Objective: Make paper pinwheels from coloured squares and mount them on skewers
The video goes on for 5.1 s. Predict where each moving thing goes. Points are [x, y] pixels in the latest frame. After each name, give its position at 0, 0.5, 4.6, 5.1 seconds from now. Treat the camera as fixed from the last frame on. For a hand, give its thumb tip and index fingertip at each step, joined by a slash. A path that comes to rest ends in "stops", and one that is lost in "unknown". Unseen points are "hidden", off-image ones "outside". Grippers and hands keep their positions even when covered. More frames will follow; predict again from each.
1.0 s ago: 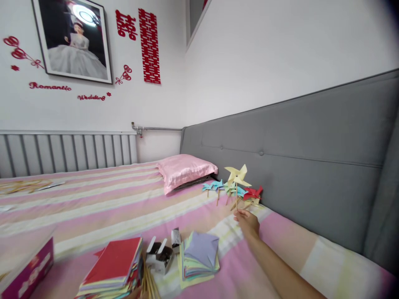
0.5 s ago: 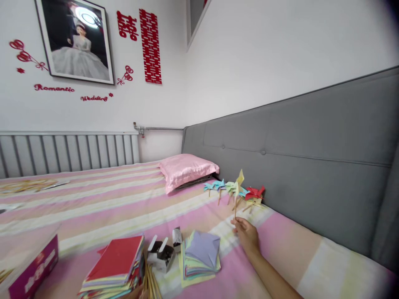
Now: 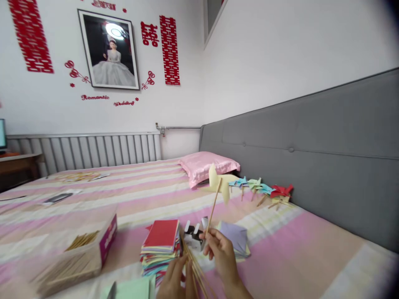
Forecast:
yellow paper pinwheel on a skewer: [220, 184] [204, 207] [260, 186] [260, 186]
left hand: [188, 267]/[188, 259] [194, 297]/[197, 285] unknown
right hand: [207, 230]/[203, 232] [204, 269]/[201, 269] [227, 206]/[226, 206] [232, 225]/[229, 222]

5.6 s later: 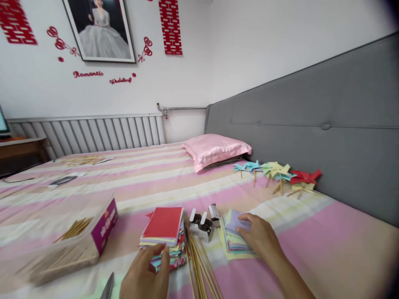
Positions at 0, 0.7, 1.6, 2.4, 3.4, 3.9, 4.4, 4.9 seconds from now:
red paper square: [163, 223] [163, 223] [163, 224] [163, 226] [165, 224] [173, 230] stops
right hand: [242, 226]/[240, 219] [236, 224]/[234, 218] [231, 226]/[228, 221] [229, 227]/[227, 223] [228, 228]/[224, 223] stops

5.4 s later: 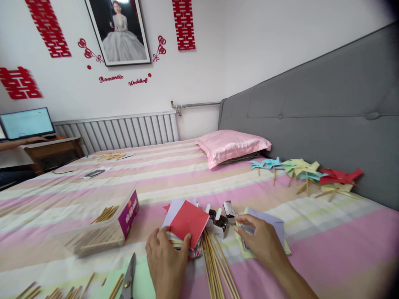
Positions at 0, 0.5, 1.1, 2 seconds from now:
right hand: [238, 226]/[234, 220] [212, 225]/[209, 209] [208, 221]/[200, 207] [202, 226]/[195, 209]

